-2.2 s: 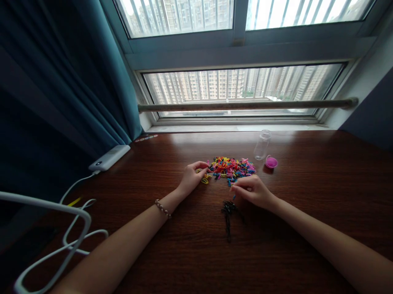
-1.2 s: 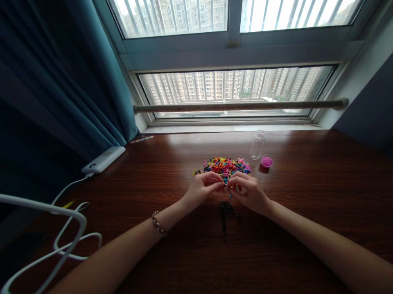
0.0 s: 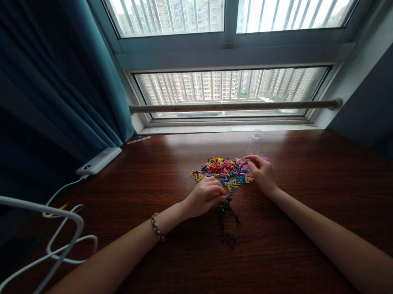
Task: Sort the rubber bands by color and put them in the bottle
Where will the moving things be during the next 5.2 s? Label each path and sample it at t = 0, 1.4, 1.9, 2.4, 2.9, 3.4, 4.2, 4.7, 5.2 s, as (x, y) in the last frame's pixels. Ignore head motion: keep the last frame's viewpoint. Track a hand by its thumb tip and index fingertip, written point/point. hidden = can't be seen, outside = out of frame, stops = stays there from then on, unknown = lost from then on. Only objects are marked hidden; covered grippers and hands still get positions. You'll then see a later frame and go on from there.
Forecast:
left hand: (226, 198)/(226, 201) (203, 174)/(206, 170) (203, 175)/(207, 170) (203, 170)/(203, 167) (193, 168)/(195, 167) (194, 169)/(195, 168) (195, 165)/(197, 164) (195, 164)/(197, 164) (199, 166)/(199, 165)
right hand: (248, 161)/(244, 160) (235, 179)/(229, 171) (237, 172)/(234, 166) (232, 213)/(228, 212) (229, 184)/(227, 187) (211, 185)/(204, 178) (211, 178)/(202, 173) (212, 172)/(206, 171) (221, 176)/(220, 171)

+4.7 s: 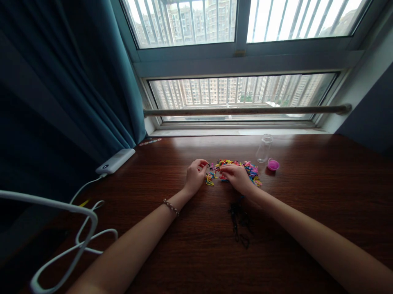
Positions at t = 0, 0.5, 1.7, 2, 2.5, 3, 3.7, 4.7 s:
left hand: (206, 166)/(208, 165) (210, 167)/(210, 166) (220, 181)/(224, 175) (216, 173)/(217, 168) (221, 180)/(221, 181) (217, 177)/(219, 179) (241, 206)/(243, 208) (235, 197)/(238, 197)
right hand: (223, 173)/(218, 172) (234, 177)/(232, 172) (248, 180)/(239, 178) (249, 180)/(240, 178) (247, 183)/(241, 184) (250, 175)/(248, 167) (249, 177)/(245, 177) (250, 174)/(244, 172)

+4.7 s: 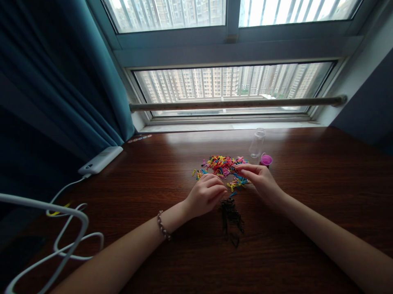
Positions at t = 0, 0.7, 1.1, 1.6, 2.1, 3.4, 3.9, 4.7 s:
left hand: (225, 196)/(228, 195) (202, 171)/(199, 161) (202, 167)/(204, 164) (201, 160)/(202, 158) (199, 155)/(199, 154) (235, 199)/(243, 196) (236, 204)/(243, 203) (226, 185)/(236, 178)
right hand: (241, 171)/(235, 169) (234, 215)/(228, 215) (240, 175)/(239, 176) (235, 169)/(235, 161) (195, 185)/(196, 169) (241, 165)/(239, 164) (242, 164)/(242, 163) (245, 173)/(243, 172)

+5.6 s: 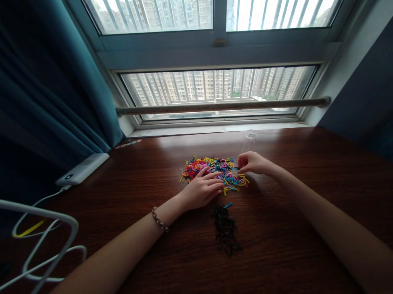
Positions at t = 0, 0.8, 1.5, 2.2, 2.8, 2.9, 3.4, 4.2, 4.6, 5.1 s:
left hand: (220, 192)/(227, 188) (218, 189)/(224, 184) (209, 174)/(211, 175) (216, 182)/(221, 171) (211, 176)/(216, 169) (214, 178)/(219, 168) (214, 178)/(217, 173) (216, 180)/(219, 173) (211, 174)/(215, 169) (209, 172)/(208, 169)
right hand: (238, 174)/(240, 169) (236, 170)/(236, 170) (228, 184)/(230, 184) (233, 176)/(234, 176) (230, 177)/(228, 175) (230, 175)/(231, 174) (230, 169)/(229, 168) (233, 165)/(226, 166) (233, 173)/(229, 165) (233, 173)/(231, 169)

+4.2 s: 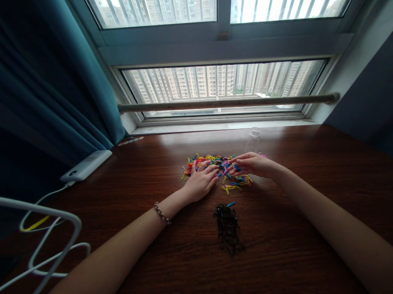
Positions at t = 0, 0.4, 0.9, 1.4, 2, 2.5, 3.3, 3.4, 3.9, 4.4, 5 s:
left hand: (218, 178)/(222, 171) (213, 172)/(217, 167) (211, 170)/(210, 167) (231, 207)/(234, 204) (231, 212)/(232, 212) (216, 179)/(221, 167) (211, 171)/(218, 165) (209, 168)/(216, 163) (207, 166)/(207, 162) (232, 202)/(231, 201) (227, 194)/(226, 197)
right hand: (236, 163)/(229, 163) (235, 171)/(231, 163) (236, 171)/(233, 167) (237, 171)/(236, 164) (235, 174)/(234, 176) (232, 168)/(229, 169) (233, 169)/(230, 166) (233, 169)/(231, 164) (233, 163)/(234, 157) (232, 167)/(226, 166) (233, 161)/(229, 163)

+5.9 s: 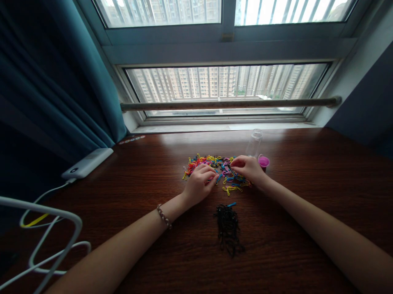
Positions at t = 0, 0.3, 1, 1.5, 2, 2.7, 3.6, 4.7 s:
left hand: (219, 177)/(219, 180) (217, 175)/(219, 175) (220, 180)/(224, 175) (215, 178)/(224, 171) (214, 178)/(220, 175) (218, 181)/(222, 173) (210, 169)/(210, 167) (218, 176)/(223, 171)
right hand: (232, 168)/(231, 166) (233, 166)/(232, 164) (231, 167)/(230, 164) (229, 175)/(225, 175) (234, 167)/(229, 167) (230, 170)/(229, 169) (231, 166)/(234, 161) (234, 165)/(227, 158)

